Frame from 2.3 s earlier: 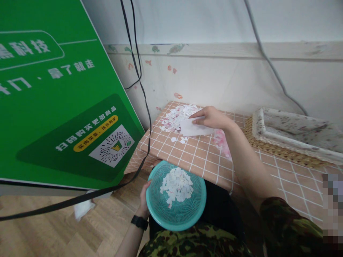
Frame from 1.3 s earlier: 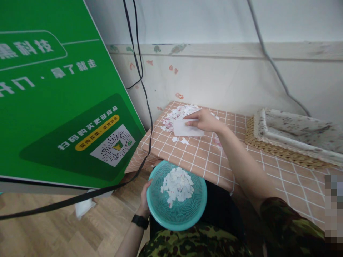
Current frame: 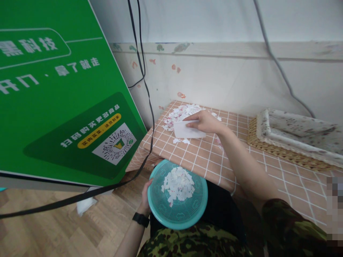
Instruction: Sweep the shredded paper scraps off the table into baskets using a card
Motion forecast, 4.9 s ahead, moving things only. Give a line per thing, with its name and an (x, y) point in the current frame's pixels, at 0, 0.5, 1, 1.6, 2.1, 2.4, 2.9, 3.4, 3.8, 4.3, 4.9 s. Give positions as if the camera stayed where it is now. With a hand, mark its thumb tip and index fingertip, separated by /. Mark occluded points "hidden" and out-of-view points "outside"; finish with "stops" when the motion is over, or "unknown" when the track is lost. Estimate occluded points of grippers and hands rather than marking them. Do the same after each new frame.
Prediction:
white plastic card: (189, 130) (189, 129) (189, 130) (188, 130) (189, 132) (189, 133) (191, 128) (197, 124) (195, 142) (195, 144) (190, 141)
right hand: (189, 126)/(182, 122) (190, 125)/(183, 122) (189, 126)/(182, 123) (189, 125)/(183, 122) (189, 127)/(182, 124) (190, 128)/(182, 125) (190, 124)/(184, 121) (200, 119)/(196, 115) (202, 142)/(196, 136) (204, 146)/(198, 139) (197, 143)/(190, 136)

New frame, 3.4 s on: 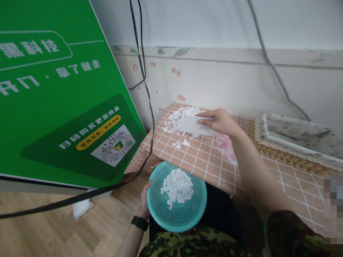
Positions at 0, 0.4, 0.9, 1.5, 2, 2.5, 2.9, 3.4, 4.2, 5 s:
white plastic card: (197, 126) (195, 144) (194, 146) (190, 142) (191, 143) (191, 143) (195, 139) (185, 143) (189, 154) (179, 157)
small clump of white paper scraps: (181, 144) (181, 144) (181, 144) (181, 144) (181, 144) (181, 144) (181, 144) (179, 147) (179, 154) (174, 154)
right hand: (200, 122)/(196, 117) (202, 144)/(196, 137) (204, 148)/(197, 141) (197, 145)/(190, 138) (199, 146)/(192, 141) (200, 145)/(191, 139) (204, 141)/(196, 136) (191, 146)/(185, 140) (202, 160)/(192, 154) (190, 164)/(181, 156)

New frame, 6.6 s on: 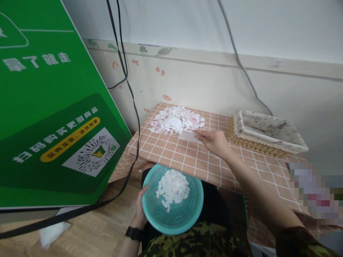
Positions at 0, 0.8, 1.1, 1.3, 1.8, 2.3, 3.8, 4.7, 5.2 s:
white plastic card: (191, 137) (195, 134) (191, 140) (190, 138) (188, 139) (182, 138) (177, 134) (179, 135) (175, 133)
right hand: (198, 136)/(194, 130) (202, 133)/(197, 128) (199, 140)/(195, 135) (197, 139)/(193, 134) (195, 138)/(191, 133) (189, 135)/(184, 131) (183, 134)/(179, 129) (185, 133)/(181, 129) (180, 134)/(176, 129)

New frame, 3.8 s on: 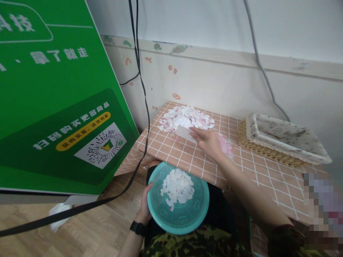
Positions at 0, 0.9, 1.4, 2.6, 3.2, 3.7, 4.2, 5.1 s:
white plastic card: (186, 134) (189, 135) (185, 133) (178, 134) (179, 131) (184, 132) (187, 134) (178, 141)
right hand: (193, 134)/(189, 129) (195, 134)/(192, 129) (191, 134)/(186, 129) (185, 133)/(181, 129) (184, 131)/(180, 126) (190, 132)/(184, 128) (195, 133)/(191, 128) (186, 142)/(179, 139)

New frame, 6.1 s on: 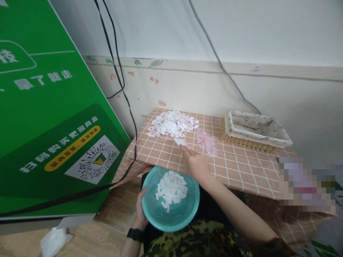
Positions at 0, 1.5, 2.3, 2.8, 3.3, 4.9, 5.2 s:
white plastic card: (181, 144) (193, 136) (186, 132) (185, 128) (193, 126) (182, 137) (190, 139)
right hand: (187, 156)/(180, 146) (197, 134)/(195, 128) (189, 127)/(183, 126) (189, 124)/(183, 123) (194, 123)/(190, 120) (187, 135)/(182, 132) (191, 133)/(187, 130)

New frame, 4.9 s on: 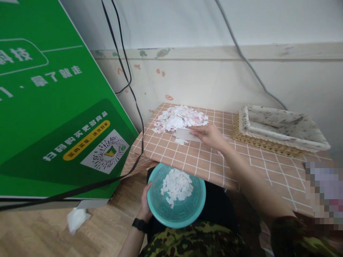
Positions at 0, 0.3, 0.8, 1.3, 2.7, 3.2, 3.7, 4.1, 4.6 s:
white plastic card: (188, 134) (196, 136) (193, 133) (195, 132) (198, 138) (198, 144) (203, 139) (200, 134) (197, 137)
small clump of white paper scraps: (181, 141) (181, 141) (181, 141) (181, 141) (181, 141) (181, 151) (183, 149) stops
right hand: (193, 133)/(188, 128) (198, 130)/(194, 127) (195, 130)/(192, 125) (198, 127)/(196, 122) (199, 131)/(195, 128) (200, 136)/(194, 132) (203, 132)/(199, 129) (203, 128)/(200, 124) (200, 132)/(197, 128)

